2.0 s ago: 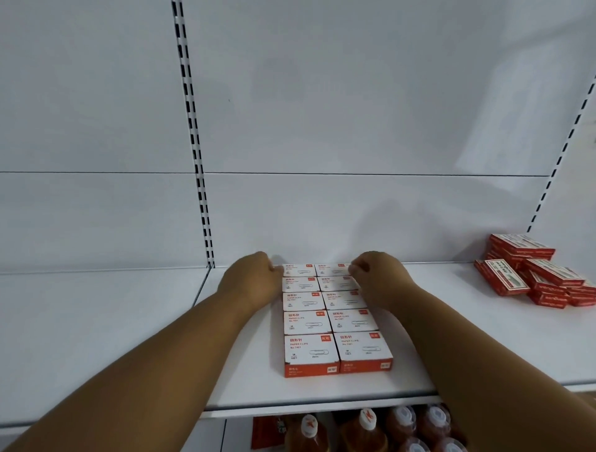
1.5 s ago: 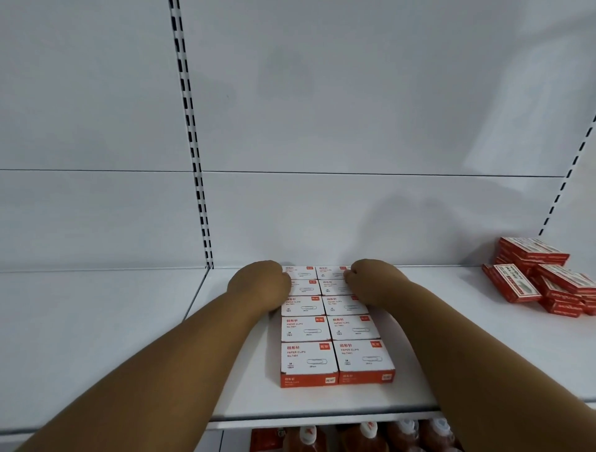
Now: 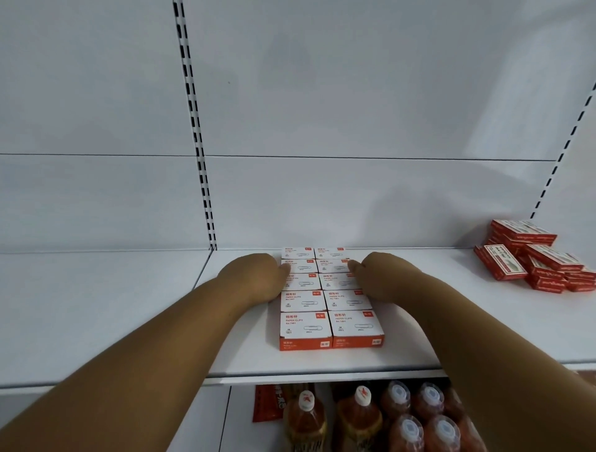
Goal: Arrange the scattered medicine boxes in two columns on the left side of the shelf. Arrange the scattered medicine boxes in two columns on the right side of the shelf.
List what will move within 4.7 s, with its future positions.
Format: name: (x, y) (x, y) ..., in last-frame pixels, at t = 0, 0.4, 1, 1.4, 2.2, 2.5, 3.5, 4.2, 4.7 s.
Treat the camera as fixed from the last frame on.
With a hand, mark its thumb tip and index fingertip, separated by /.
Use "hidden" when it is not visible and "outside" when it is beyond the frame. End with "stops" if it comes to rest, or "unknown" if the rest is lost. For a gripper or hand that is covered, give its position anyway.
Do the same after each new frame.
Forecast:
red and white staple box: hidden hidden hidden hidden hidden hidden (499, 255) (485, 329) (485, 333)
red and white staple box: hidden hidden hidden hidden hidden hidden (561, 251) (512, 329) (525, 330)
left hand: (289, 261)/(274, 285) (292, 280)/(279, 302) (291, 277)/(273, 309) (294, 292)/(275, 321) (418, 256)/(392, 268) (503, 255)/(479, 263) (495, 252)/(490, 239) (481, 318)/(468, 300) (499, 334)/(482, 303)
right hand: (349, 260)/(363, 279) (351, 276)/(371, 298) (354, 273)/(372, 297) (354, 287)/(377, 316) (458, 229)/(470, 248) (525, 227)/(535, 232) (568, 244)/(551, 237) (527, 322)/(511, 308) (531, 339)/(512, 314)

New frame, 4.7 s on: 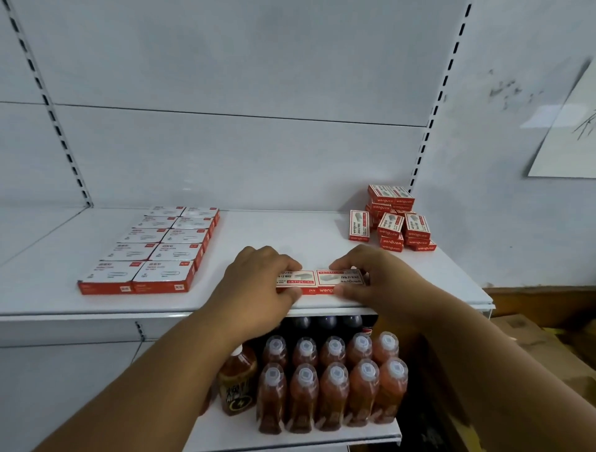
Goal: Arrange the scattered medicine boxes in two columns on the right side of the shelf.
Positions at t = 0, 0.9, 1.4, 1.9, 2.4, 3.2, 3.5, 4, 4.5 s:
red and white staple box: (390, 223) (390, 223) (398, 219) (381, 201) (293, 217) (290, 226) (277, 207) (285, 250) (292, 257)
red and white staple box: (416, 224) (416, 224) (420, 219) (418, 203) (356, 216) (341, 227) (361, 212) (335, 250) (328, 254)
left hand: (304, 281)/(303, 255) (341, 249)/(336, 232) (407, 229)/(384, 225) (368, 213)/(370, 202) (298, 217)/(296, 193) (293, 230)/(289, 204) (280, 206)/(278, 196) (283, 237)/(291, 237) (306, 270)/(302, 250)
right hand: (334, 286)/(329, 266) (368, 241)/(364, 232) (407, 223)/(417, 215) (417, 208)/(416, 197) (360, 210)/(361, 205) (342, 227)/(347, 213) (351, 218)/(354, 204) (331, 241)/(325, 237) (325, 282)/(319, 263)

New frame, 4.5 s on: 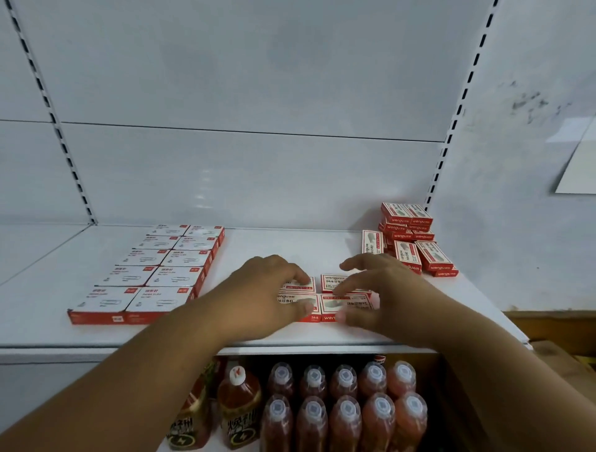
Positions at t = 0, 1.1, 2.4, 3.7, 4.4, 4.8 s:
red and white staple box: (298, 307) (310, 303) (300, 306) stops
red and white staple box: (372, 242) (372, 242) (373, 246) (271, 181) (299, 267) (303, 267)
red and white staple box: (407, 254) (407, 254) (407, 254) (354, 174) (332, 267) (331, 267)
left hand: (315, 300)/(311, 276) (330, 311)/(316, 262) (376, 252)/(362, 222) (263, 190)/(279, 135) (291, 259)/(295, 251) (307, 280)/(312, 261)
right hand: (335, 315)/(328, 292) (338, 314)/(331, 281) (400, 266)/(398, 241) (365, 189)/(362, 164) (328, 266)/(326, 254) (329, 292)/(325, 273)

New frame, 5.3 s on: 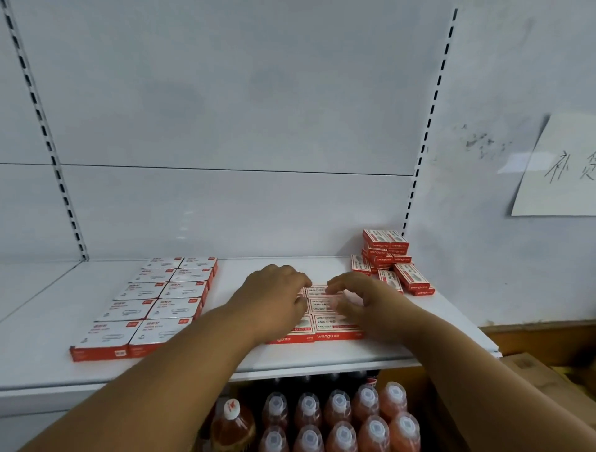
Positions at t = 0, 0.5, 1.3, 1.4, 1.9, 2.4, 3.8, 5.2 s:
red and white staple box: (389, 281) (398, 280) (343, 224) (331, 231) (292, 270) (299, 279) (288, 279) (288, 279)
red and white staple box: (412, 275) (415, 272) (387, 237) (372, 237) (326, 275) (315, 281) hidden (318, 284)
red and white staple box: hidden hidden hidden hidden hidden hidden (370, 263) (291, 259)
red and white staple box: hidden hidden hidden hidden hidden (415, 277) (417, 277) (325, 260)
left hand: (310, 293)/(313, 278) (395, 279)/(384, 276) (351, 239)/(335, 209) (328, 232)/(324, 220) (288, 266)/(288, 259) (300, 283)/(301, 276) (378, 264)/(361, 259) (282, 264)/(284, 250)
right hand: (330, 299)/(325, 291) (401, 277)/(413, 265) (393, 246)/(385, 234) (378, 245)/(374, 232) (332, 271)/(328, 266) (317, 281)/(314, 279) (407, 282)/(411, 267) (334, 255)/(329, 248)

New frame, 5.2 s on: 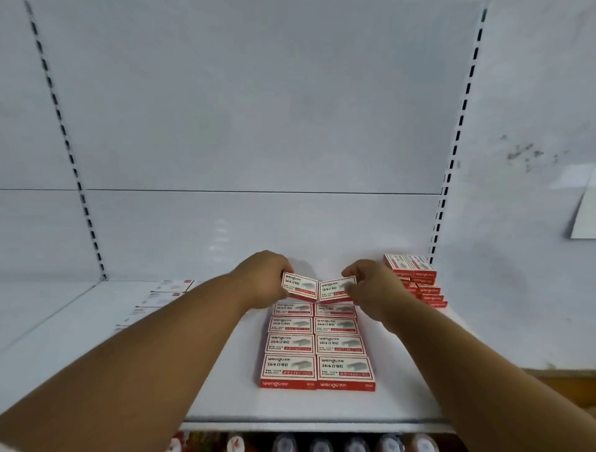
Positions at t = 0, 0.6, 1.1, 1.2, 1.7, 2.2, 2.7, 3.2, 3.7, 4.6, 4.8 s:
red and white staple box: (337, 289) (324, 296) (335, 298) stops
red and white staple box: (399, 265) (399, 265) (399, 265) (398, 264) (389, 255) (388, 243) (282, 342) (297, 355) (307, 360) hidden hidden
red and white staple box: (421, 267) (421, 267) (421, 267) (421, 264) (415, 264) (425, 252) (343, 355) (342, 357) (340, 357) hidden hidden
left hand: (289, 291)/(294, 276) (300, 296)/(296, 288) (381, 267)/(378, 261) (392, 259)/(385, 259) (396, 261)/(389, 261) (403, 252)/(384, 225) (286, 330)/(279, 305) (309, 365)/(309, 350) (315, 353)/(313, 341) (405, 269)/(385, 281) (409, 276)/(391, 285)
right hand: (347, 284)/(342, 275) (335, 291)/(328, 288) (418, 255)/(417, 248) (423, 259)/(419, 258) (430, 265)/(431, 259) (437, 263)/(431, 263) (353, 343)/(345, 339) (339, 368)/(339, 351) (338, 367)/(334, 355) (425, 278)/(410, 261) (425, 274)/(413, 272)

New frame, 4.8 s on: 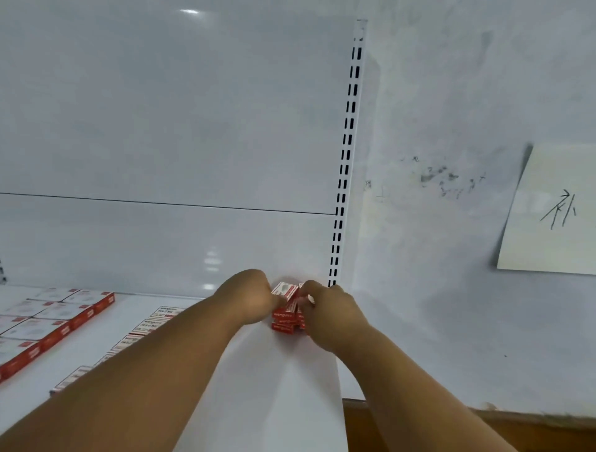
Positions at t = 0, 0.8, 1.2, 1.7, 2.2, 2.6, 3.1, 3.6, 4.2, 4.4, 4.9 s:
red and white staple box: (285, 292) (200, 291) (143, 327) (146, 350) hidden hidden hidden (145, 354) stops
red and white staple box: (305, 294) (242, 300) (182, 345) (179, 355) (183, 362) stops
red and white staple box: hidden hidden (286, 299) (286, 299) (286, 299) (286, 299) (281, 293) (217, 271) (144, 329) (151, 335) hidden
red and white staple box: hidden hidden (304, 302) (304, 302) (304, 302) (304, 302) (314, 300) (261, 281) (185, 336) (178, 340) (191, 342)
left hand: (286, 299)/(269, 308) (176, 288)/(188, 276) (107, 321)/(123, 311) (108, 342)/(127, 340) (179, 335)/(196, 329) (278, 293)/(269, 301) (274, 292)/(266, 301) (202, 268)/(213, 262) (128, 315)/(139, 311) (131, 322)/(149, 321) (183, 309)/(205, 304)
right hand: (302, 299)/(299, 295) (256, 302)/(247, 293) (193, 343)/(184, 333) (186, 349)/(180, 343) (220, 323)/(216, 320) (314, 300)/(306, 287) (323, 305)/(316, 305) (268, 287)/(270, 277) (203, 329)/(198, 323) (193, 330)/(192, 326) (235, 313)/(229, 316)

